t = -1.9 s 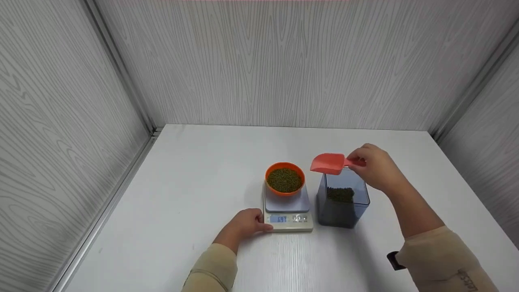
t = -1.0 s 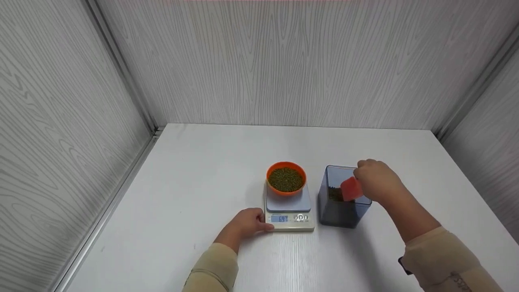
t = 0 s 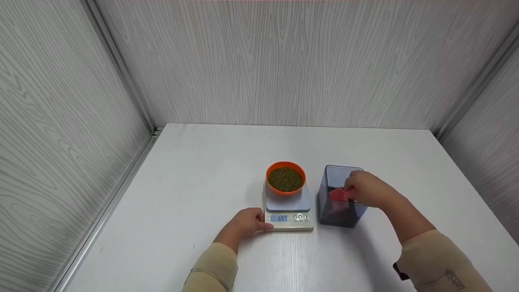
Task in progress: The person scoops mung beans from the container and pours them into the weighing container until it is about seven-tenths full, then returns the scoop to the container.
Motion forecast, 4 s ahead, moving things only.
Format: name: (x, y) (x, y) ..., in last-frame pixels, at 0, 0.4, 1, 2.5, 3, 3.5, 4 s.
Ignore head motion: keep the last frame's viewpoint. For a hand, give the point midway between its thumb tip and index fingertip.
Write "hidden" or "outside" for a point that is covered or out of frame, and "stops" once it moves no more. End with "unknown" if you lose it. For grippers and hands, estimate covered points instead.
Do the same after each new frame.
red plastic scoop: (340, 195) (343, 191) (350, 192) (310, 169) (305, 170) (302, 170) (310, 165)
right hand: (344, 190) (352, 186) (363, 187) (321, 165) (315, 166) (312, 165) (324, 163)

